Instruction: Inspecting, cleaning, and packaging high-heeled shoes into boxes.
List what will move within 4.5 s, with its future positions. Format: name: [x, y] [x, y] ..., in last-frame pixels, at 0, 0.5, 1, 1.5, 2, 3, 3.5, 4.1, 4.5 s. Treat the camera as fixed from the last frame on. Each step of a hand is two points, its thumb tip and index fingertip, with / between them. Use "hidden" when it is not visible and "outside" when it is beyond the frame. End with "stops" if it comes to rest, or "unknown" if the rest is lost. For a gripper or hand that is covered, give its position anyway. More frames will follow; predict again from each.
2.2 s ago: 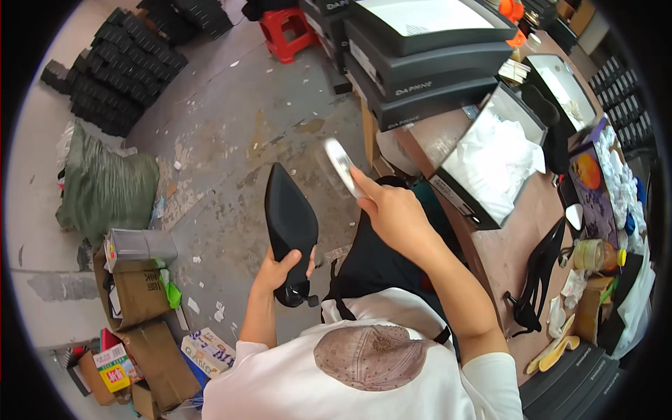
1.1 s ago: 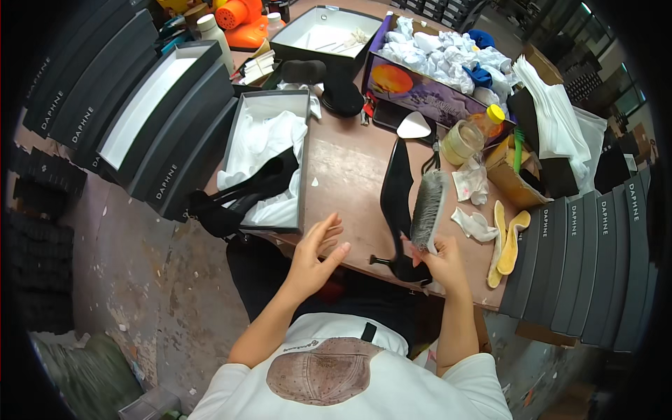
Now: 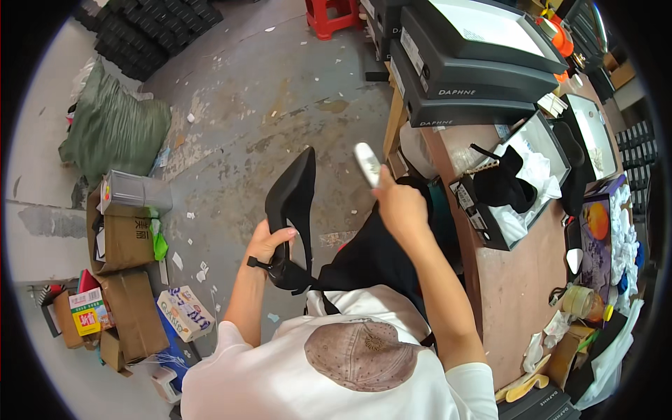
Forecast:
black high-heeled shoe: [502, 184] [502, 184] [502, 184] [502, 184] [502, 184] [513, 187] [562, 150] [503, 276] [513, 291]
black high-heeled shoe: [291, 215] [313, 192] [313, 197] [308, 183] [298, 187] [547, 314] [550, 326] [545, 314] [527, 325]
white shoe brush: [369, 166] [383, 174] [385, 154] [383, 171] [384, 171] [522, 346] [526, 353] [510, 337] [557, 359]
left hand: [296, 231]/[291, 219] [312, 219]/[297, 201] [309, 223]/[297, 202] [316, 212]/[299, 191] [307, 210]/[290, 202] [484, 196]/[508, 168] [539, 165]/[527, 146] [488, 300]/[488, 294] [491, 317]/[495, 310]
right hand: [365, 201]/[372, 172] [371, 203]/[384, 179] [371, 184]/[383, 166] [369, 206]/[384, 175] [373, 212]/[387, 185] [497, 336]/[506, 326] [506, 347]/[494, 345] [488, 333]/[486, 331] [542, 368]/[539, 367]

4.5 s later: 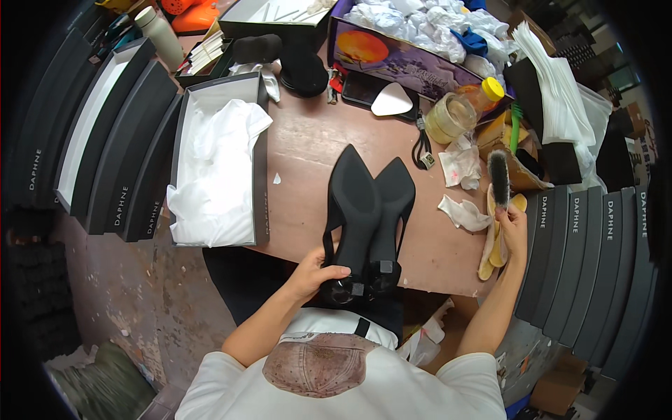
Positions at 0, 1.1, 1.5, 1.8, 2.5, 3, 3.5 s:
black high-heeled shoe: [352, 218] [314, 206] [304, 198] [290, 224] [296, 260] [293, 279] [289, 280]
white shoe brush: [500, 184] [488, 191] stops
black polishing sponge: [302, 68] [299, 73] [303, 72] [319, 174] [316, 188] [303, 204] [317, 216]
left hand: [348, 272]/[354, 254] [322, 262]/[315, 225] [315, 272]/[315, 223] [293, 288]/[313, 244] [286, 323]/[306, 292] [270, 329]/[297, 299] [259, 326]/[296, 304]
right hand: [496, 207]/[493, 207] [310, 87]/[303, 64] [313, 85]/[305, 71] [343, 200]/[299, 158] [332, 217]/[296, 202] [309, 242]/[275, 232] [332, 244]/[299, 235]

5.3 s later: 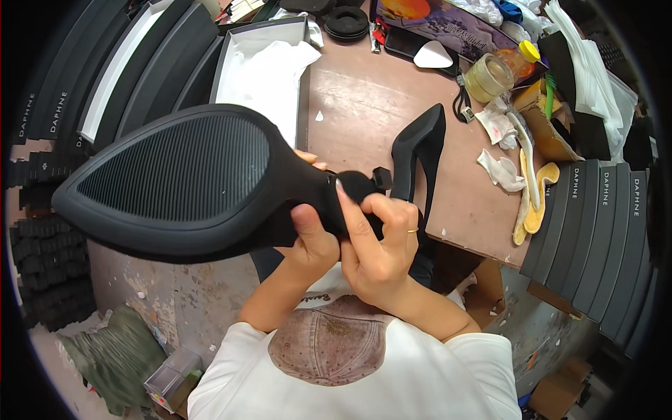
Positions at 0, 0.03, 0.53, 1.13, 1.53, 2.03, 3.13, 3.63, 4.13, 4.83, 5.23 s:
black high-heeled shoe: [215, 189] [214, 189] [274, 144] [313, 202] [240, 130] [242, 141] stops
black high-heeled shoe: [418, 157] [418, 157] [418, 157] [418, 157] [418, 157] [418, 157] [345, 184] [334, 182] [367, 196] [351, 205] [361, 208]
black polishing sponge: [359, 194] [358, 199] [401, 164] [321, 155] [450, 191] [437, 206] [345, 20] [361, 15] [378, 190] [367, 230] [428, 191]
left hand: [307, 210]/[301, 155] [291, 207]/[295, 155] [259, 155]/[306, 149] [282, 229]/[326, 222] [219, 134]/[246, 132] [327, 205]/[335, 193] [335, 196]/[373, 199] [320, 196]/[367, 206] [325, 225]/[358, 234] [295, 236]/[335, 231] [313, 238]/[344, 232]
right hand: [357, 230]/[345, 189] [364, 229]/[352, 191] [419, 180]/[391, 151] [375, 118]/[344, 89] [468, 201]/[449, 154] [455, 207]/[425, 184] [359, 33]/[348, 12] [372, 21]/outside [399, 199]/[379, 172] [390, 229]/[372, 218] [418, 215]/[400, 192]

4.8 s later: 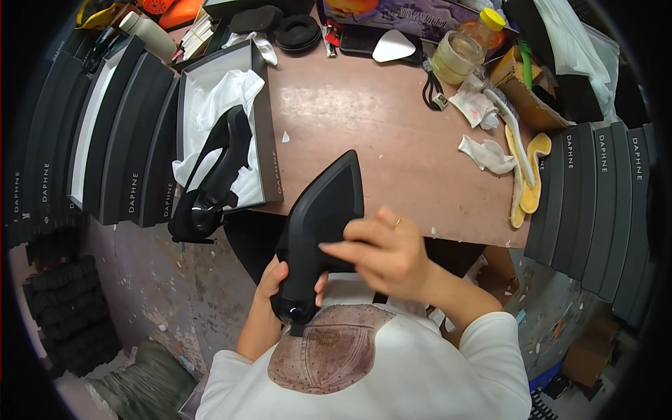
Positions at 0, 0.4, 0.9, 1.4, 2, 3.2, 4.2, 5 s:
black high-heeled shoe: [318, 231] [324, 232] [327, 236] [336, 231] [339, 218] [324, 189] [347, 230] [343, 160]
black polishing sponge: [341, 250] [399, 199] [359, 221] [335, 264] [343, 225] [412, 249] [433, 137] [303, 21]
left hand: [278, 263]/[318, 250] [294, 264]/[327, 250] [294, 240]/[335, 253] [304, 223]/[339, 232] [310, 213]/[347, 221] [317, 225]/[349, 213] [300, 240]/[348, 246] [350, 184]/[340, 164]
right hand: [366, 244]/[343, 238] [394, 225]/[368, 207] [364, 233]/[346, 218] [340, 274]/[325, 259] [354, 251]/[335, 233] [441, 263]/[427, 234] [440, 138]/[427, 117] [304, 38]/[312, 17]

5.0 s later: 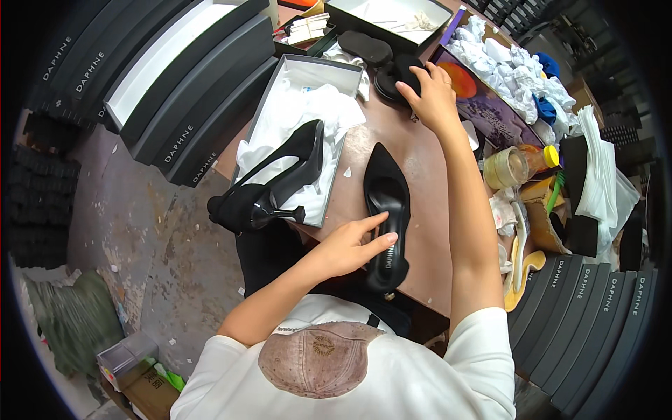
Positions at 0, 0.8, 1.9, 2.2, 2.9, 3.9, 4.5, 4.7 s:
black high-heeled shoe: [271, 184] [271, 184] [284, 189] [344, 228] [403, 225] [399, 232] stops
black high-heeled shoe: [386, 215] [391, 215] [393, 215] [415, 226] [442, 246] [435, 250] [439, 245] [438, 243]
left hand: [393, 242]/[383, 218] [226, 210]/[207, 189] [274, 298]/[255, 314] [315, 338]/[293, 353] [414, 305]/[431, 292] [438, 314]/[468, 302] [388, 294]/[399, 259] [392, 296]/[399, 268]
right hand: [403, 93]/[416, 77] [419, 175]/[411, 164] [381, 277]/[406, 252] [398, 292]/[421, 282] [444, 305]/[467, 270] [428, 184]/[426, 166] [477, 256]/[475, 253] [450, 268]/[446, 279]

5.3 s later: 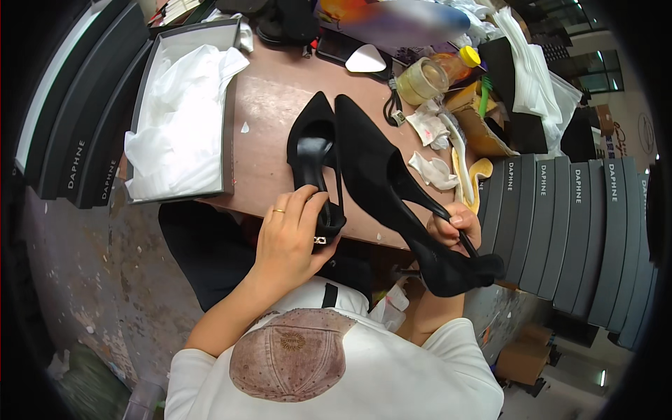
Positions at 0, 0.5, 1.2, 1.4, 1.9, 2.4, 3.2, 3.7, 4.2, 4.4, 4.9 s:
black high-heeled shoe: [399, 194] [402, 175] [349, 141] stops
black strap with gold chain: hidden hidden hidden hidden [272, 194] [272, 194] hidden hidden [115, 275] [114, 316] [144, 357]
left hand: [331, 236]/[326, 197] [247, 250]/[246, 250] [201, 278]/[167, 279] [200, 292]/[168, 293] [254, 317]/[255, 318] [270, 303]/[279, 303] [277, 305]/[285, 304] [266, 298]/[277, 299] [138, 279]/[146, 263] [117, 304]/[115, 285] [123, 336]/[116, 311]
right hand: [455, 217]/[453, 233] [451, 193]/[452, 209] [367, 354]/[351, 343] [254, 257]/[256, 260] [278, 200]/[282, 198] [285, 195]/[285, 186] [287, 189]/[291, 186] [280, 193]/[285, 194] [147, 260]/[150, 261] [150, 295]/[150, 299] [226, 322]/[236, 327]

